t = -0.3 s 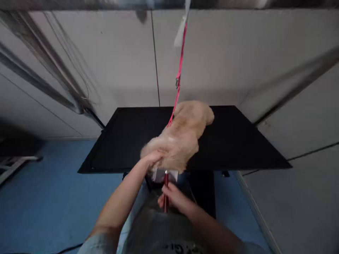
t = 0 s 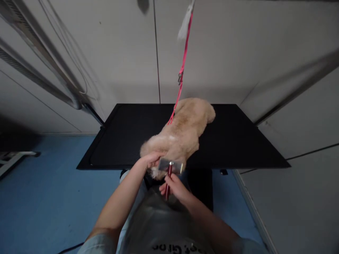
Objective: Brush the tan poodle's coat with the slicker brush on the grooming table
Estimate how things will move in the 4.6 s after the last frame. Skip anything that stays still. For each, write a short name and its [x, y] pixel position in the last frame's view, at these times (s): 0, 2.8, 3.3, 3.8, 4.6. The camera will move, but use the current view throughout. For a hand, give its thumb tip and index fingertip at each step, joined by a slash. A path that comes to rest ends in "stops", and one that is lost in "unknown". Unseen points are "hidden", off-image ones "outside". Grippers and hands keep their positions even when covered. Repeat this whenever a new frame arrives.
red-handled slicker brush: hidden [174, 199] [176, 189] [186, 178] [201, 151]
left hand: [168, 155]/[170, 156] [173, 168]/[174, 166] [177, 168]/[179, 168] unknown

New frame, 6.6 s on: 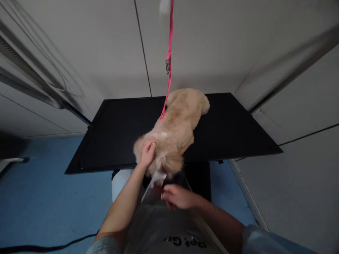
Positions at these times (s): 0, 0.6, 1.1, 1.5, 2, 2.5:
red-handled slicker brush: [158, 188] [170, 165] [172, 172] [175, 161] [158, 172] [148, 203]
left hand: [155, 143]/[158, 141] [153, 151]/[153, 146] [159, 162]/[165, 161] [158, 162]/[159, 156] [161, 144]/[158, 145] [152, 164]/[150, 149]
right hand: [163, 192]/[165, 195] [169, 177]/[168, 181] [171, 178]/[171, 181] [171, 169]/[171, 174] [153, 178]/[155, 182] [143, 197]/[146, 202]

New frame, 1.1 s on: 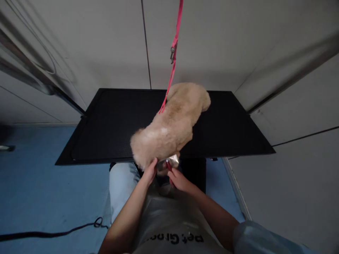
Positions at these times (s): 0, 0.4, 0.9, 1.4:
red-handled slicker brush: [169, 167] [174, 156] [155, 166] [144, 196]
left hand: [157, 156]/[162, 155] [156, 156]/[157, 150] [160, 138]/[157, 140] [150, 158]/[148, 143]
right hand: [168, 173]/[168, 176] [169, 164]/[168, 169] [150, 173]/[151, 176] [139, 191]/[142, 196]

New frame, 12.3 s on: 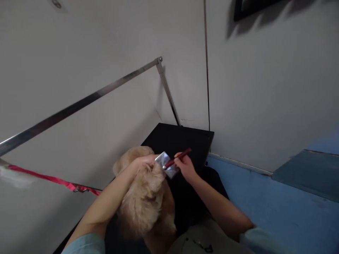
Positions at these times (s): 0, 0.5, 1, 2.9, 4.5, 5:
red-handled slicker brush: [171, 163] [167, 162] [153, 203] [142, 192] [149, 156] [140, 161]
tan poodle: hidden hidden hidden [135, 213] [136, 201] [135, 201]
right hand: [177, 159]/[178, 158] [169, 160]/[169, 158] [171, 208]/[164, 203] [137, 201]/[135, 202] [144, 158]/[145, 156] [141, 160]/[143, 157]

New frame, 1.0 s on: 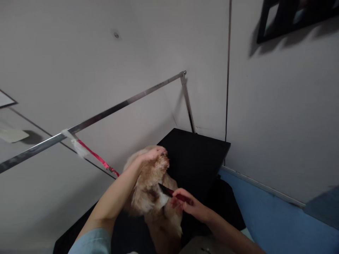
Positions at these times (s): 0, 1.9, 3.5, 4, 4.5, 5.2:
red-handled slicker brush: [167, 192] [158, 180] [167, 151] [160, 154] [154, 160] [153, 172]
tan poodle: hidden [151, 198] [152, 189] [151, 189] [150, 189] [146, 197]
right hand: [183, 198]/[176, 195] [154, 187]/[152, 188] [163, 152]/[164, 151] [161, 153]/[162, 152] [158, 154]/[159, 153] [148, 189]/[146, 191]

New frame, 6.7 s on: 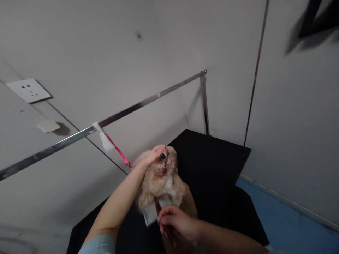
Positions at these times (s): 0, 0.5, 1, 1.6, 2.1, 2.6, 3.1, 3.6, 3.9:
red-handled slicker brush: [159, 211] [157, 191] [158, 180] [170, 207] [170, 200] [160, 186] [168, 209] [166, 196] [170, 208]
tan poodle: [167, 190] [164, 192] [163, 201] [162, 191] [163, 186] [162, 190] [163, 187] [164, 184] [165, 189]
left hand: [166, 146]/[163, 152] [153, 145]/[154, 152] [140, 152]/[147, 154] [141, 162]/[133, 159] [142, 160]/[135, 158] [155, 156]/[149, 154] unknown
right hand: [161, 212]/[160, 212] [157, 204]/[157, 206] [160, 195]/[161, 197] [172, 209]/[169, 212] [178, 206]/[174, 210] [161, 205]/[161, 207] [166, 210]/[167, 214] [168, 205]/[166, 206] [168, 210]/[168, 211]

